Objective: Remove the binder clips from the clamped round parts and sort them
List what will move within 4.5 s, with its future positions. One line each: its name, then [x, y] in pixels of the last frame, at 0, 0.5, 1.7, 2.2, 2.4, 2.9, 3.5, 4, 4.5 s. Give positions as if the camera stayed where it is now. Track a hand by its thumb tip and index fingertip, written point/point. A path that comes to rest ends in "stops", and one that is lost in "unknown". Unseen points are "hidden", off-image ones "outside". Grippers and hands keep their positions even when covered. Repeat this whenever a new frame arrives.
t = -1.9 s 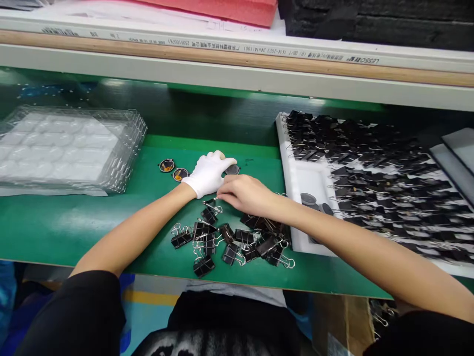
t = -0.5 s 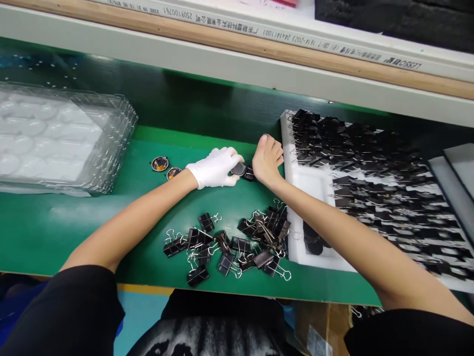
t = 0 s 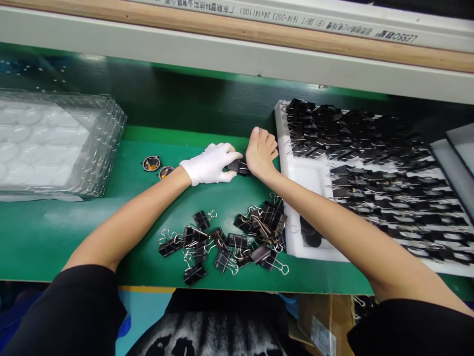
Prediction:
round part with gray cover: [234, 165] [235, 170] [227, 165] [235, 170] [237, 170] [238, 166] [300, 155] [400, 229] [380, 240]
black binder clip: [243, 167] [239, 160] [217, 164] [225, 169] [229, 169] [227, 166] [285, 154] [369, 224] [356, 236]
black binder clip: hidden hidden [245, 173] [247, 172] [247, 172] [247, 165] [316, 155] [432, 233] [406, 245]
left hand: [233, 172]/[240, 159] [235, 183]/[240, 154] [218, 171]/[212, 162] [227, 176]/[220, 166] [230, 176]/[222, 166] [233, 166]/[222, 172] [242, 159]/[241, 167] [243, 161]/[240, 169] [242, 163]/[240, 170]
right hand: [256, 128]/[250, 132] [243, 199]/[251, 199] [237, 128]/[241, 130] [256, 129]/[254, 128] [258, 129]/[254, 130] [246, 156]/[241, 145] [304, 165]/[299, 150] [419, 240]/[401, 225] [394, 248]/[379, 237]

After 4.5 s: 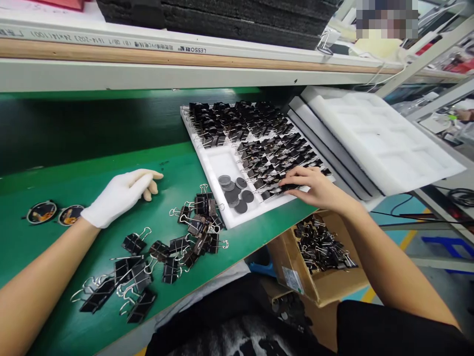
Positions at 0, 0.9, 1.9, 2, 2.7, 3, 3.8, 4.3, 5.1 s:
round black and orange part: [72, 215] [72, 215] [72, 215] [72, 215] [122, 198] [150, 183] [151, 183] [144, 186] [145, 184]
small bunch of gray discs: [228, 186] [234, 195] [236, 186] [209, 181] [168, 211] stops
left hand: [154, 174]/[161, 181] [154, 179]/[163, 183] [127, 167]/[141, 176] [100, 171]/[111, 172] [128, 204]/[119, 193] [153, 189]/[147, 177] [158, 185]/[150, 175] [151, 190]/[145, 167] [149, 189]/[141, 179]
right hand: [284, 191]/[277, 188] [234, 209]/[220, 191] [227, 194]/[220, 185] [199, 191]/[194, 182] [155, 210]/[154, 212] [154, 187]/[147, 187] [190, 206]/[185, 203] [165, 164]/[174, 164] [146, 145]/[151, 145]

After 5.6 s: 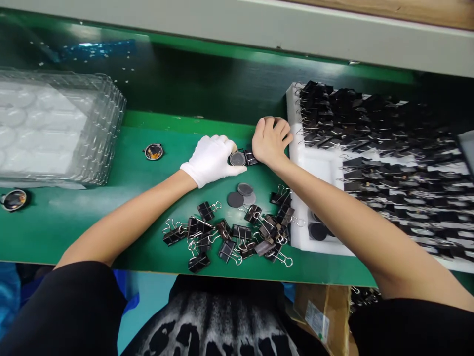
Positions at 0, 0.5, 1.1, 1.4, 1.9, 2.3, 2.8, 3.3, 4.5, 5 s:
round black and orange part: [237, 160] [241, 160] [235, 161] [245, 169] [239, 159] [239, 157] [247, 157] [249, 157] [293, 156] [344, 159]
dark gray disc: [237, 158] [240, 159] [233, 158] [243, 166] [238, 157] [239, 155] [247, 156] [248, 156] [287, 150] [340, 154]
black binder clip: [250, 158] [248, 156] [234, 149] [233, 160] [228, 154] [230, 154] [237, 155] [239, 154] [274, 152] [321, 155]
black binder clip: hidden [277, 199] [277, 199] [274, 163] [255, 156] [254, 160] [258, 157] [258, 155] [299, 148] [358, 156]
left hand: [242, 168]/[230, 155] [246, 166]/[234, 154] [236, 166]/[234, 134] [231, 170]/[239, 137] [231, 163]/[230, 148] [233, 163]/[230, 149] [240, 164]/[236, 150] [242, 164]/[241, 147] [232, 143]/[236, 148] [235, 147]/[236, 151]
right hand: [262, 120]/[260, 123] [264, 118]/[261, 123] [280, 186]/[280, 183] [285, 164]/[276, 165] [256, 140]/[257, 143] [241, 117]/[241, 120] [266, 113]/[254, 112] [264, 109]/[252, 114] [290, 159]/[285, 149] [330, 164]/[328, 155]

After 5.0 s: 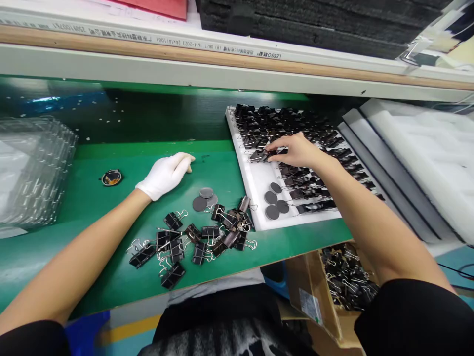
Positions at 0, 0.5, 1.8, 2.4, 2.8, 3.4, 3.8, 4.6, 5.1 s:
round black and orange part: [112, 178] [112, 178] [188, 169] [186, 170] [184, 175] [181, 174] [185, 174] [187, 174] [195, 171]
dark gray disc: hidden [277, 193] [191, 166] [186, 169] [184, 173] [182, 173] [186, 172] [188, 173] [197, 171]
black binder clip: hidden hidden [216, 213] [216, 213] [212, 212] [208, 170] stops
left hand: [189, 160]/[193, 164] [187, 172]/[187, 168] [189, 178]/[187, 156] [192, 179]/[192, 158] [190, 183]/[190, 160] [184, 180]/[182, 168] [189, 180]/[181, 171] [190, 180]/[185, 171] [199, 178]/[194, 167]
right hand: [266, 160]/[263, 154] [281, 195]/[274, 199] [193, 174]/[190, 159] [228, 197]/[218, 195] [212, 207]/[215, 211] [208, 163]/[217, 166] [196, 162]/[205, 164] [191, 138]/[193, 141] [200, 137]/[196, 139]

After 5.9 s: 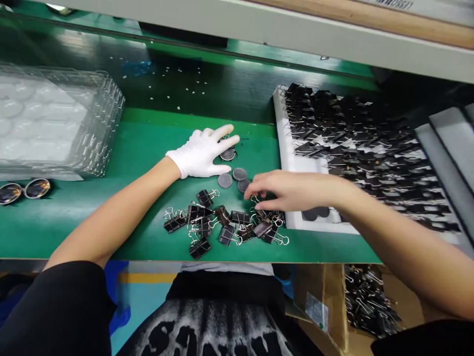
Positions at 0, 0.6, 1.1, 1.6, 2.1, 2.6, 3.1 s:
round black and orange part: [227, 154] [229, 148] [229, 146] [240, 145] [243, 144] [236, 141] [238, 149]
dark gray disc: [227, 153] [229, 147] [229, 145] [240, 144] [243, 143] [237, 136] [239, 143]
left hand: [229, 168]/[235, 139] [225, 151]/[218, 136] [226, 151]/[221, 137] [234, 150]/[232, 135] [239, 151]/[237, 135] [226, 116]/[223, 142] [227, 122]/[215, 152]
right hand: [255, 205]/[250, 202] [253, 141]/[257, 143] [248, 99]/[251, 108] [263, 107]/[252, 110] [268, 104]/[257, 111] [241, 144]/[243, 140] [239, 151]/[243, 154]

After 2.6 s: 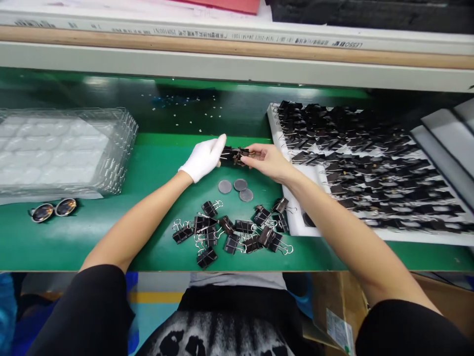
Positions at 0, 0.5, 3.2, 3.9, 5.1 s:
round black and orange part: [65, 207] [65, 207] [199, 170] [219, 161] [220, 162]
dark gray disc: hidden hidden [305, 159] [222, 162] [220, 160]
black binder clip: [281, 206] [281, 206] [281, 206] [281, 206] [270, 191]
left hand: [225, 136]/[224, 157] [226, 141]/[217, 166] [199, 176]/[197, 171] [223, 169]/[219, 157] [225, 167]/[218, 158]
right hand: [239, 159]/[241, 155] [238, 165]/[243, 167] [299, 165]/[293, 169] [232, 161]/[224, 165] [272, 184]/[266, 192]

